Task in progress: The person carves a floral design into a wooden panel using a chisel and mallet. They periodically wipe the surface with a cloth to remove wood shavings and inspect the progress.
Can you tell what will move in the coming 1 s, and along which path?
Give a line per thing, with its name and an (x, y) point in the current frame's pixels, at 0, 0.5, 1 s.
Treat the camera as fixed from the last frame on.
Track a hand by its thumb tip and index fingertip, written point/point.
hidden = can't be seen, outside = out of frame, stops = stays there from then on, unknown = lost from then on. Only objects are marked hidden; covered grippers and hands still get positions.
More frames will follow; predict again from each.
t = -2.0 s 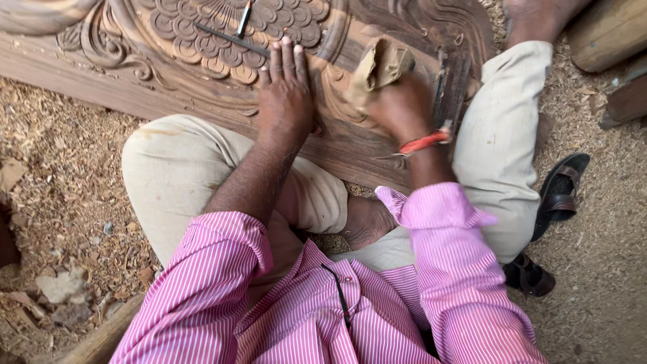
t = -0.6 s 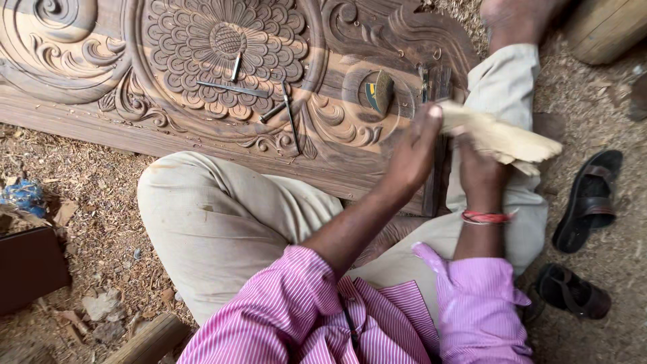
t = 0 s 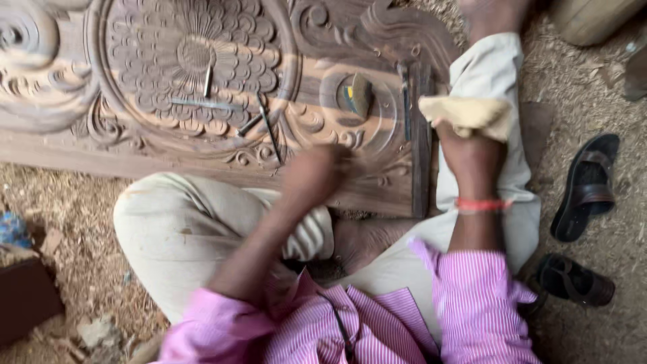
beige cloth: (468, 114) (375, 10) (390, 52)
thin metal chisel: (270, 127) (274, 116) (281, 113)
left hand: (358, 155)/(350, 148) (285, 140)/(267, 143) (291, 122)/(283, 109)
right hand: (446, 109)/(472, 93) (416, 31)/(417, 27) (412, 174)/(451, 133)

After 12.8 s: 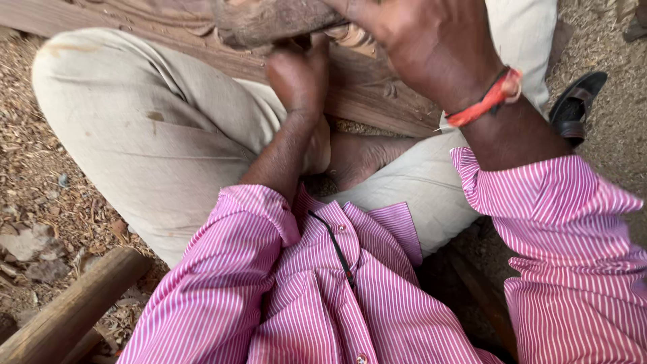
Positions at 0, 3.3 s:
dark wooden mallet bar: (283, 20) (463, 87)
right hand: (391, 9)/outside (467, 50)/(483, 39)

